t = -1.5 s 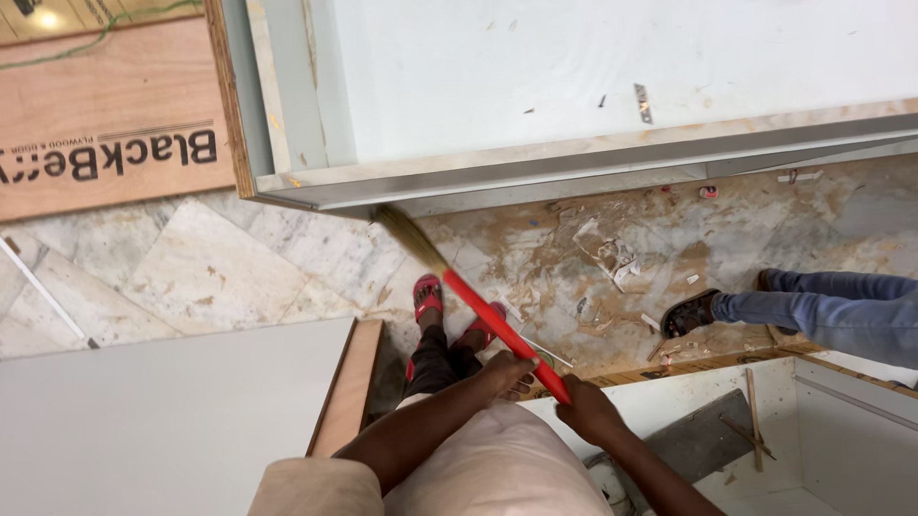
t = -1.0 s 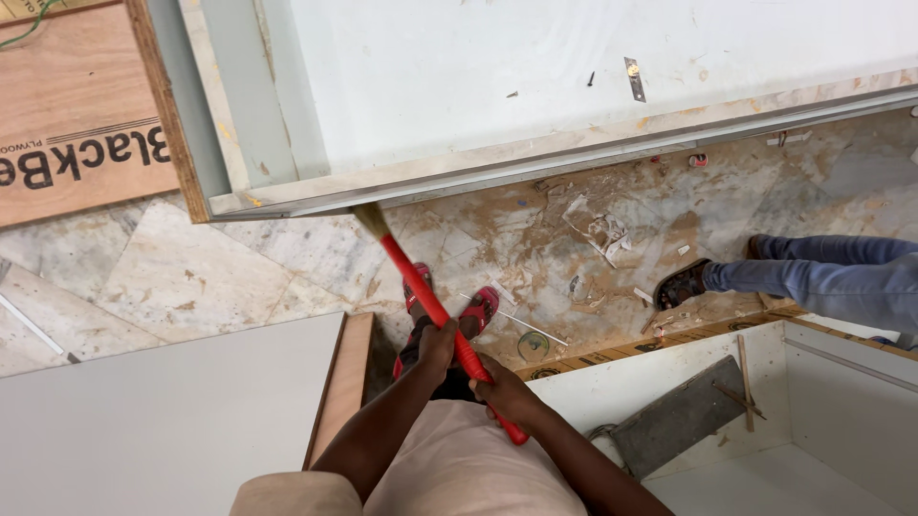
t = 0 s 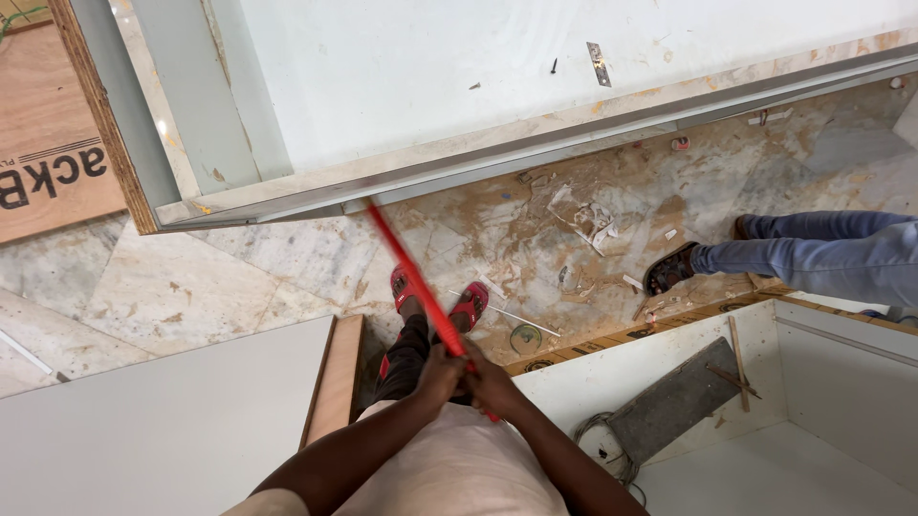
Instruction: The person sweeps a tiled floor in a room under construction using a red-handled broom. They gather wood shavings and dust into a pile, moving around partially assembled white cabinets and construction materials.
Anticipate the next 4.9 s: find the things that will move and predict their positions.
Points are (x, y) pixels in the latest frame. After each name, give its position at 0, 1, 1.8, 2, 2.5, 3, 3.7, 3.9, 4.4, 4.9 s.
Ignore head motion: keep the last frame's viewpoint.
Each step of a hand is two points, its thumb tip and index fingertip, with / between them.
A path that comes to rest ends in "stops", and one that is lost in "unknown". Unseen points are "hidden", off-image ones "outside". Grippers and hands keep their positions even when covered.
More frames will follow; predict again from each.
red-handled grass broom: (413, 278) (446, 257) (446, 279) (509, 288) (535, 250) (554, 224) (574, 226) (571, 202) (651, 174) (625, 162)
left hand: (464, 359)/(464, 357) (486, 321)/(487, 321) (506, 364)/(503, 369) (537, 377)/(535, 386) (533, 353)/(530, 354) (567, 295)/(554, 280) (570, 336)/(555, 325) (574, 298)/(560, 293) (605, 255)/(592, 253) (598, 229)/(578, 215)
right hand: (470, 380)/(466, 338) (482, 326)/(480, 295) (510, 386)/(507, 352) (535, 394)/(540, 374) (544, 379)/(558, 345) (537, 286)/(540, 267) (572, 313)/(577, 286) (588, 250)/(585, 238) (633, 245)/(641, 229) (578, 224)/(584, 217)

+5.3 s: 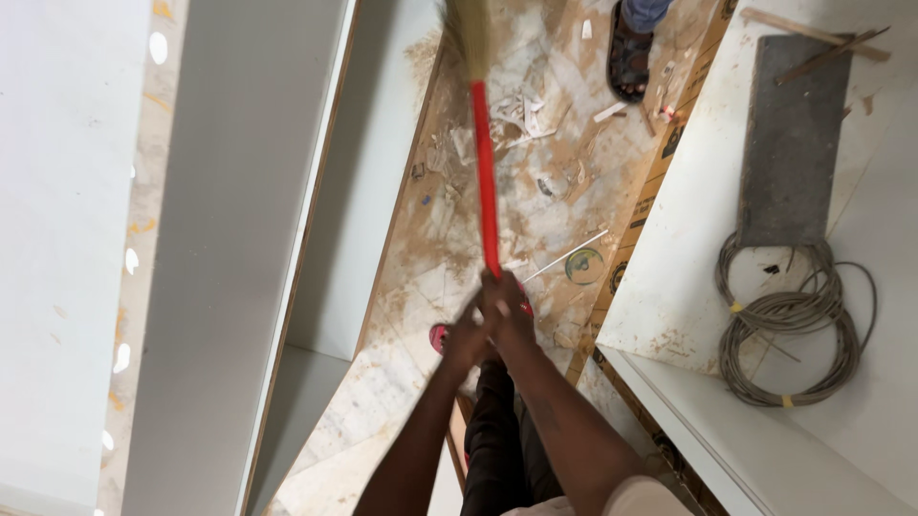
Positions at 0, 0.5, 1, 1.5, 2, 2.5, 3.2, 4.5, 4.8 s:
red-handled grass broom: (485, 158) (439, 240) (536, 238) (435, 331) (529, 293) (449, 505) (496, 390) (437, 508) (361, 425)
left hand: (500, 307)/(478, 297) (537, 398)/(532, 389) (575, 393)/(565, 375) (548, 411)/(556, 421) (604, 424)/(600, 413) (539, 479)/(568, 483) (596, 498)/(616, 491) outside (419, 412)/(436, 425)
right hand: (487, 273)/(492, 282) (516, 374)/(515, 367) (561, 363)/(559, 373) (542, 420)/(543, 430) (603, 441)/(609, 449) outside/(610, 508) (632, 504)/(661, 508) outside (412, 464)/(427, 484)

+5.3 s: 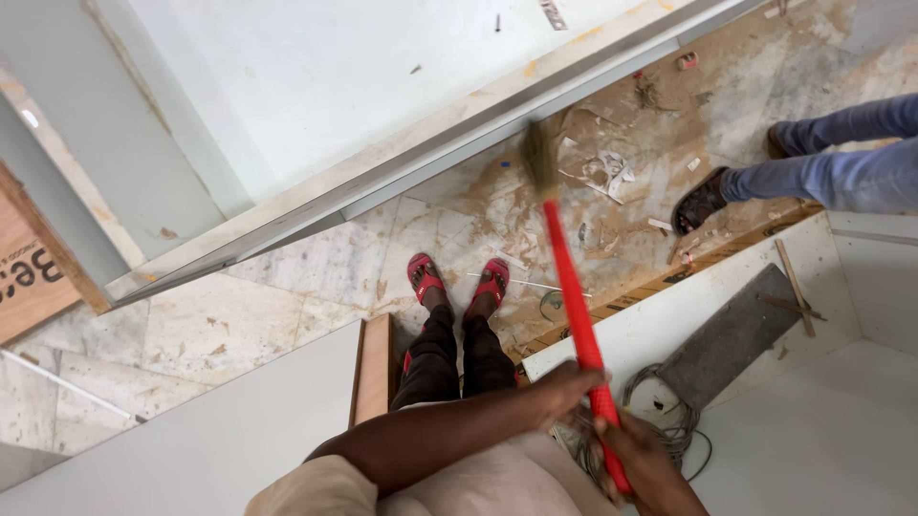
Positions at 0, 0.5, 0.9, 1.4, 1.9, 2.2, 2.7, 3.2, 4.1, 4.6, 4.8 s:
red-handled grass broom: (569, 284) (454, 290) (587, 271) (475, 296) (708, 249) (588, 308) (482, 336) (591, 306) (669, 242) (615, 254) (696, 211)
left hand: (604, 375)/(598, 384) (508, 331)/(518, 351) (605, 355)/(605, 373) (532, 362)/(536, 366) (582, 360)/(581, 363) (572, 377)/(570, 382) (500, 385)/(500, 386) (570, 368)/(567, 368) (535, 340)/(533, 341) (576, 306)/(569, 309) (597, 281)/(590, 285)
right hand: (597, 417)/(597, 435) (510, 356)/(506, 339) (595, 392)/(609, 365) (555, 378)/(545, 365) (713, 387)/(720, 358) (695, 450)/(691, 402) (569, 378)/(549, 363) (676, 448)/(670, 410) (682, 333)/(690, 313) (673, 386)/(675, 365) (711, 316)/(714, 304)

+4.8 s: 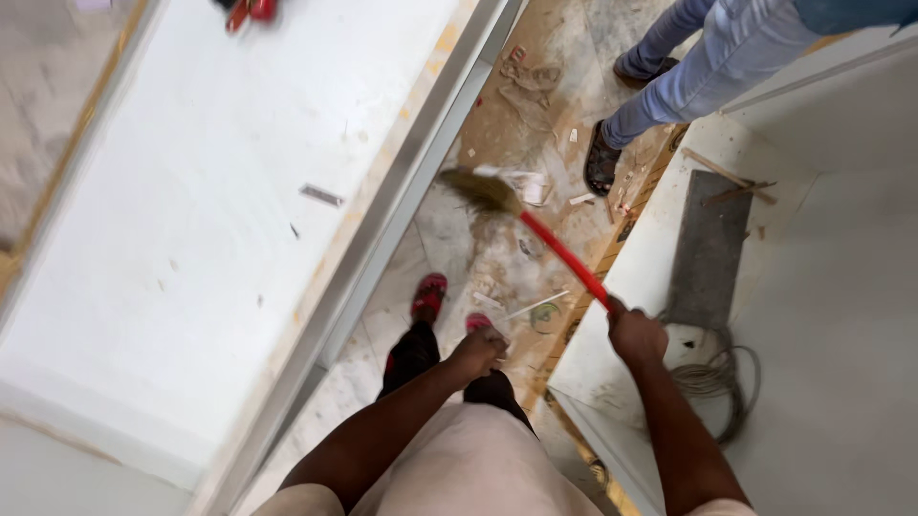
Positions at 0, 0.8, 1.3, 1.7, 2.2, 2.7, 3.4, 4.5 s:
red-handled grass broom: (545, 236) (509, 430) outside (534, 497) (516, 478) (504, 486) (585, 345) (505, 236)
left hand: (506, 346)/(506, 348) (490, 491)/(496, 477) outside (490, 497)/(514, 495) (475, 474)/(494, 492) (481, 465)/(497, 470) (549, 384)/(580, 381) (521, 312)/(517, 311)
right hand: (610, 314)/(609, 298) outside outside (474, 462)/(475, 460) outside (465, 474)/(461, 472) (542, 512)/(549, 485) (563, 287)/(571, 292)

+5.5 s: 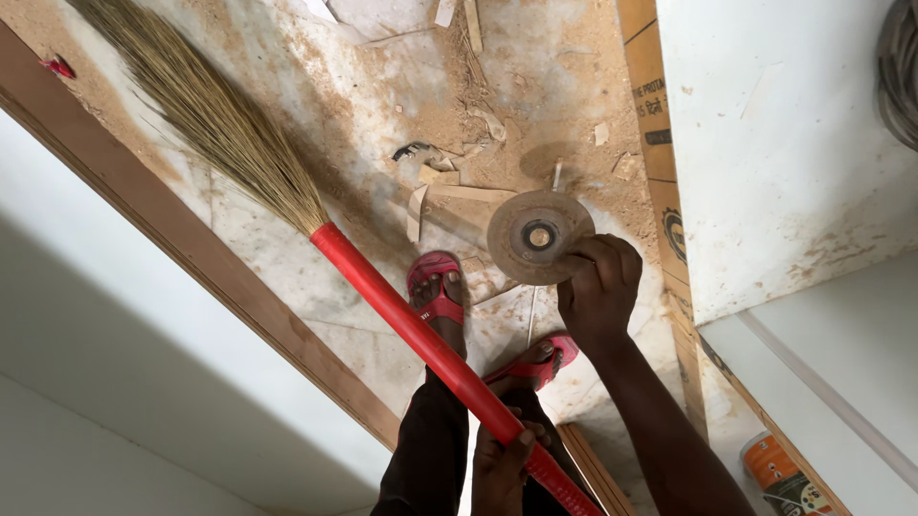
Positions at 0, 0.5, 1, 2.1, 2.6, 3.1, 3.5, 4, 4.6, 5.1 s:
red-handled grass broom: (359, 272) (371, 303) outside outside outside outside outside outside outside outside
round cutting disc: (539, 238) (538, 298) (626, 473) (559, 48) stops
left hand: (528, 435)/(518, 412) (535, 467)/(526, 442) outside outside outside outside outside outside outside outside
right hand: (565, 264)/(561, 262) (580, 357)/(575, 370) outside outside outside outside outside outside outside outside

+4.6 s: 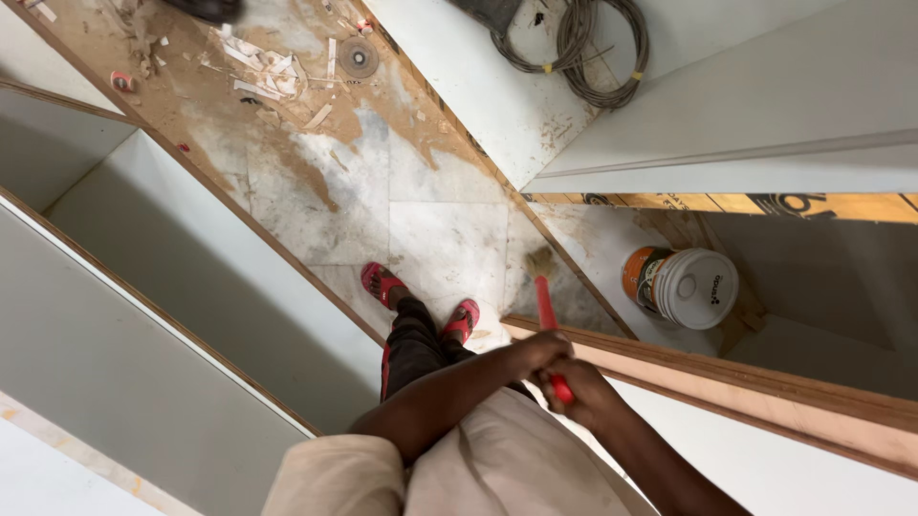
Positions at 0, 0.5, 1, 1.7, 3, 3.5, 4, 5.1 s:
red-handled grass broom: (546, 312) (425, 194) (603, 358) (591, 329) (628, 379) (576, 339) (552, 305) (543, 276)
left hand: (572, 350)/(571, 356) (455, 257)/(467, 248) (662, 450)/(655, 456) (611, 405)/(611, 387) (659, 423)/(648, 427) (566, 358)/(571, 365) (552, 348)/(557, 352) (545, 327)/(526, 300)
right hand: (547, 366)/(545, 371) (451, 288)/(449, 277) (639, 476)/(635, 458) (628, 442)/(622, 396) (716, 503)/(710, 462) (552, 394)/(549, 382) (576, 414)/(568, 396) (537, 402)/(535, 392)

